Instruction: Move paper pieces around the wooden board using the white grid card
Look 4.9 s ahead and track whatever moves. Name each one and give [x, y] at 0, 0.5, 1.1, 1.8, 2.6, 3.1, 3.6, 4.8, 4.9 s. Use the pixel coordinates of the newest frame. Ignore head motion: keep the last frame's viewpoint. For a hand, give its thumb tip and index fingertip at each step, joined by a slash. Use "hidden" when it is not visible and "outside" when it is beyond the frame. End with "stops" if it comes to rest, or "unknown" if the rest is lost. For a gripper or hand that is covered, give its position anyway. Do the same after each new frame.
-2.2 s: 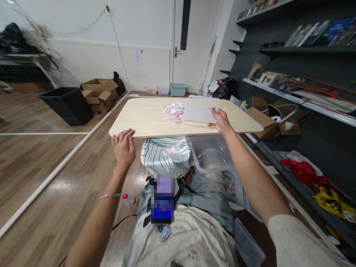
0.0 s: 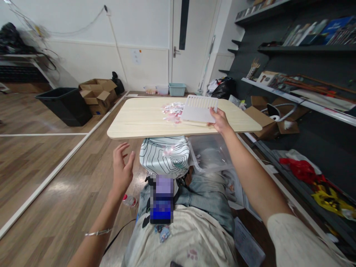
left hand: [134, 152]/[131, 144] [157, 205]/[154, 196] [157, 203]/[154, 196] [146, 195]/[150, 191] [123, 128]/[128, 129] [122, 125]/[123, 123] [130, 121]/[122, 121] stops

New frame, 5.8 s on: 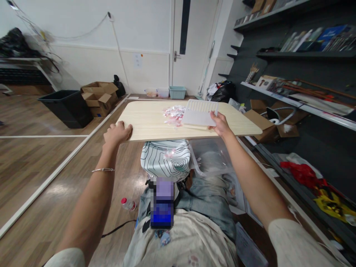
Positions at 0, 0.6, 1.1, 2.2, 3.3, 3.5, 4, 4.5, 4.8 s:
white slotted grid card: [200, 113] [198, 117] [196, 121] [194, 122] [195, 120] stops
right hand: [208, 111]/[209, 114] [205, 116]/[206, 117] [206, 119]/[205, 121] [204, 121]/[203, 122] [205, 119]/[202, 119] stops

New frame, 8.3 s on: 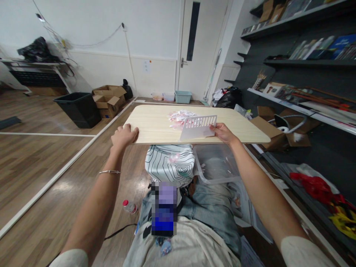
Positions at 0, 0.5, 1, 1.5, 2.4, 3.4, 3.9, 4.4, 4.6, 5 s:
white slotted grid card: [199, 128] [200, 126] [200, 126] [194, 117] [194, 118] [196, 123] [197, 123] [192, 124] stops
right hand: [209, 127]/[206, 128] [210, 126]/[208, 127] [211, 125]/[209, 127] [205, 113]/[203, 114] [203, 114]/[204, 118] [205, 118]/[206, 122] [207, 119]/[207, 123] [202, 120]/[202, 124] stops

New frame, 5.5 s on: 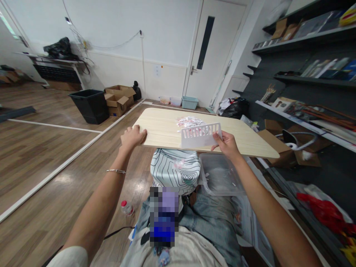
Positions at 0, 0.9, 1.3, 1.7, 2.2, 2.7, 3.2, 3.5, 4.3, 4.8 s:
white slotted grid card: [201, 136] [208, 142] [204, 144] [203, 144] [204, 145] [205, 145] [206, 145] [208, 145] [207, 146] [205, 146]
right hand: [212, 132]/[211, 137] [218, 144]/[212, 147] [214, 144]/[209, 149] [214, 145]/[209, 151] [214, 146]/[209, 152] [216, 147]/[210, 151] [216, 148]/[209, 153] stops

